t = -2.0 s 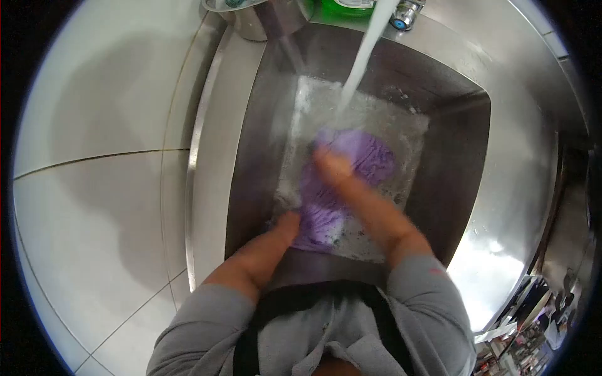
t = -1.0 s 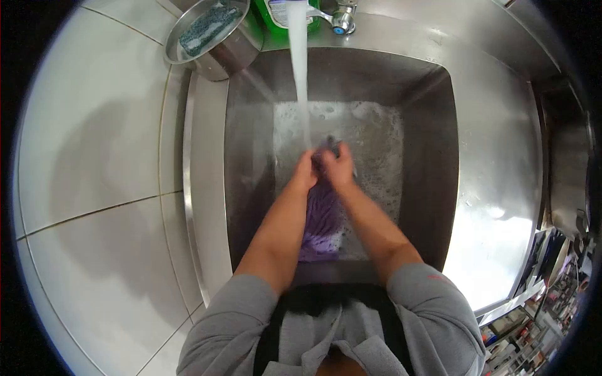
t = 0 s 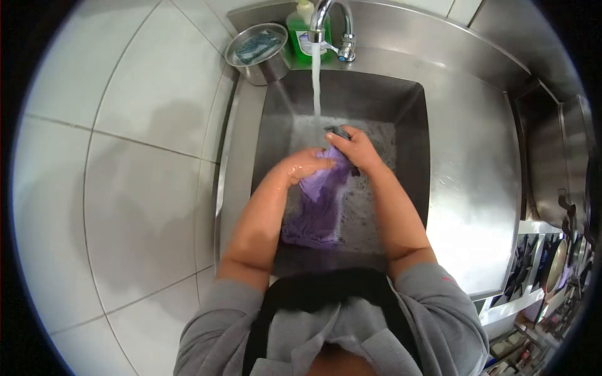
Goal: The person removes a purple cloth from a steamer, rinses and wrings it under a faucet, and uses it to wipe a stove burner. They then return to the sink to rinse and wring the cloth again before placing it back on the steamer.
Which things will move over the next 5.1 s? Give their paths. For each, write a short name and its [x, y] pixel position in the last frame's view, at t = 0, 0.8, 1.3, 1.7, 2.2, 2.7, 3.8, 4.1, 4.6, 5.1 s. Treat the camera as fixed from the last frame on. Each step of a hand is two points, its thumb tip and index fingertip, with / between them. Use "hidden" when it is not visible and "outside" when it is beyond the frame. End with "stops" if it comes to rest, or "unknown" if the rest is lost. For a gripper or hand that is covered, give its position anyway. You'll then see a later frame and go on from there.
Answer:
purple cloth: [320, 199] [374, 180] [360, 148] [378, 188] [326, 176] [330, 170] [327, 178] [328, 183] [332, 176] [325, 186]
dark gray scouring pad: [339, 134] [420, 203] [436, 171] [442, 103] [368, 104] [370, 140] [330, 135] [310, 157] [372, 146] [349, 132]
left hand: [335, 156]/[333, 157] [328, 96]/[333, 95] [334, 200]/[328, 183] [317, 253]/[317, 245] [291, 183]/[284, 182] [303, 210]/[300, 205] [295, 226]/[295, 227] [296, 226]/[296, 227] [305, 179]/[303, 181] [298, 221]/[298, 220]
right hand: [332, 133]/[336, 135] [403, 150]/[382, 141] [494, 35]/[465, 50] [457, 74]/[452, 82] [366, 100]/[370, 103] [360, 141]/[369, 137] [323, 145]/[326, 145] [311, 157]/[312, 156] [369, 148]/[373, 144] [347, 142]/[349, 143]

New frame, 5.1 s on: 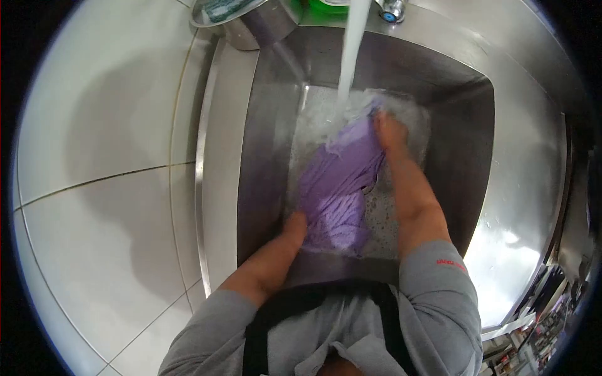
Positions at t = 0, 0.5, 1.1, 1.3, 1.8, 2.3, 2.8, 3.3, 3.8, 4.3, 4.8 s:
purple cloth: [339, 179] [339, 183] [348, 175] [337, 189] [341, 180] [333, 163] [341, 159] [349, 157] [338, 217] outside [371, 206]
dark gray scouring pad: [375, 113] [370, 104] [297, 174] [332, 141] [351, 125] [312, 203] [308, 201] [391, 140] [350, 166] [368, 226] [409, 80]
left hand: [302, 217]/[302, 215] [301, 215]/[303, 215] [304, 215]/[304, 215] [302, 214]/[303, 212] [336, 187]/[326, 149] [313, 218]/[314, 208] [299, 220]/[300, 216] [341, 155]/[330, 124] [356, 178]/[349, 156] outside [286, 248]/[292, 239]
right hand: [372, 126]/[374, 127] [359, 122]/[362, 119] [309, 167]/[308, 163] [334, 148]/[333, 143] [355, 132]/[359, 126] [319, 197]/[317, 190] [325, 190]/[324, 186] [385, 141]/[398, 130] [361, 166]/[355, 149] [348, 220]/[346, 196] [427, 92]/[425, 78]

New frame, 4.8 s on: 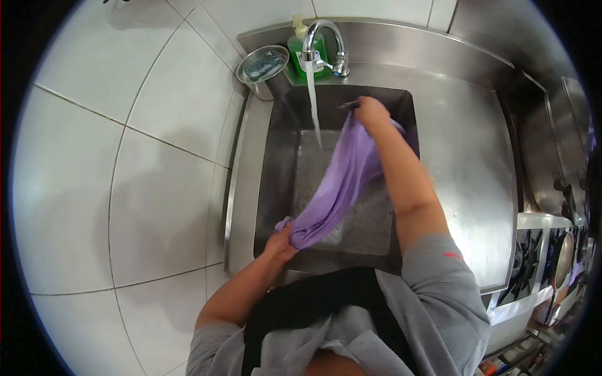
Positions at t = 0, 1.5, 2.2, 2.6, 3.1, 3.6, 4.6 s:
purple cloth: [342, 180] [327, 193] [331, 187] [328, 186] [311, 182] [311, 192] [325, 194]
dark gray scouring pad: [351, 105] [339, 147] [296, 215] [342, 156] [299, 184] [311, 177] [333, 165]
left hand: [290, 219]/[295, 217] [305, 237]/[305, 239] [306, 238]/[307, 237] [318, 224]/[319, 221] [305, 220]/[305, 216] [309, 233]/[310, 234] [312, 194]/[309, 191]
right hand: [360, 108]/[361, 102] [336, 158]/[337, 156] [304, 198]/[302, 197] [341, 157]/[346, 157] [307, 186]/[307, 184] [315, 180]/[317, 180] [332, 171]/[336, 171]

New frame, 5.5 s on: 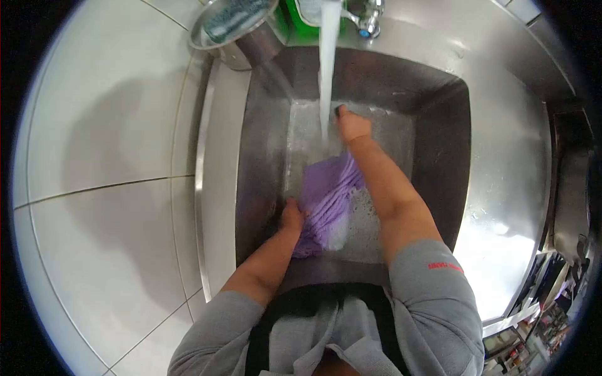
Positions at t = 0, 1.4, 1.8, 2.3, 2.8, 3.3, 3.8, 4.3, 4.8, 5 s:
purple cloth: [325, 197] [296, 218] [296, 167] [315, 171] [314, 150] [321, 190] [319, 154] [320, 144] [335, 127] [334, 142]
dark gray scouring pad: [339, 112] [237, 11] [256, 13] stops
left hand: [306, 207]/[299, 203] [303, 117]/[313, 120] [283, 55]/[295, 56] [325, 108]/[325, 91] [289, 85]/[306, 91] [331, 127]/[337, 132] [330, 102]/[335, 103] [281, 84]/[315, 89] [307, 99]/[346, 104] [343, 118]/[344, 116]
right hand: [339, 119]/[343, 114] [195, 21]/outside [324, 142]/[332, 140] [316, 90]/[316, 87] [330, 114]/[329, 113] [318, 129]/[322, 135] [333, 82]/[321, 93] [330, 112]/[333, 97] [337, 86]/[329, 81] [335, 97]/[343, 100]

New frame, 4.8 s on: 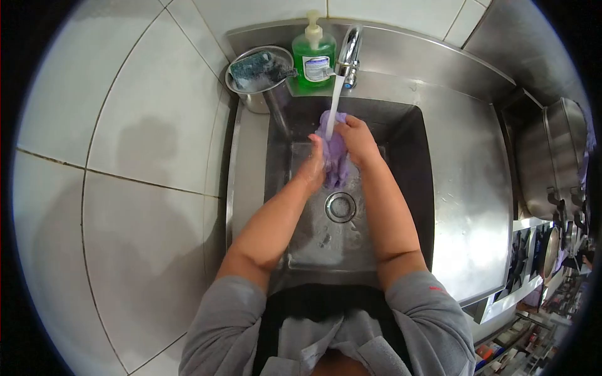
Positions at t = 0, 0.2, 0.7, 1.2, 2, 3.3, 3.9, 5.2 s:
purple cloth: [334, 150] [334, 162] [313, 153] [318, 175] [332, 169] [325, 176] [310, 157] [342, 163]
left hand: [316, 132]/[339, 136] [339, 143]/[338, 144] [309, 122]/[309, 122] [322, 144]/[335, 148] [327, 147]/[335, 149] [324, 137]/[330, 144] [312, 139]/[320, 142] [323, 135]/[344, 141]
right hand: [334, 123]/[328, 121] [332, 131]/[336, 134] [316, 177]/[317, 167] [300, 195]/[308, 184] [330, 141]/[339, 146] [311, 161]/[325, 139] [320, 167]/[324, 154] [355, 149]/[353, 130]

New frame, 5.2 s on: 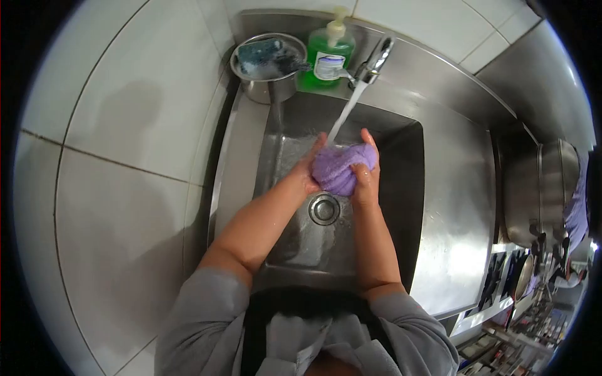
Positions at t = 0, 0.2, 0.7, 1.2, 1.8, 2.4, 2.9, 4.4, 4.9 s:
purple cloth: [340, 169] [347, 167] [369, 233] [340, 173] [307, 148] [318, 145] [325, 153] [359, 147] [353, 167]
left hand: [325, 137]/[345, 146] [332, 147]/[335, 148] [364, 227]/[363, 224] [333, 167]/[333, 167] [307, 139]/[313, 139] [315, 142]/[305, 128] [315, 130]/[334, 140] [322, 139]/[331, 141] [334, 149]/[354, 153]
right hand: [359, 159]/[358, 137] [369, 150]/[360, 145] [332, 204]/[329, 208] [335, 152]/[338, 154] [305, 162]/[323, 146] [319, 160]/[337, 144] [327, 159]/[327, 141] [391, 147]/[384, 133] [386, 143]/[370, 131]

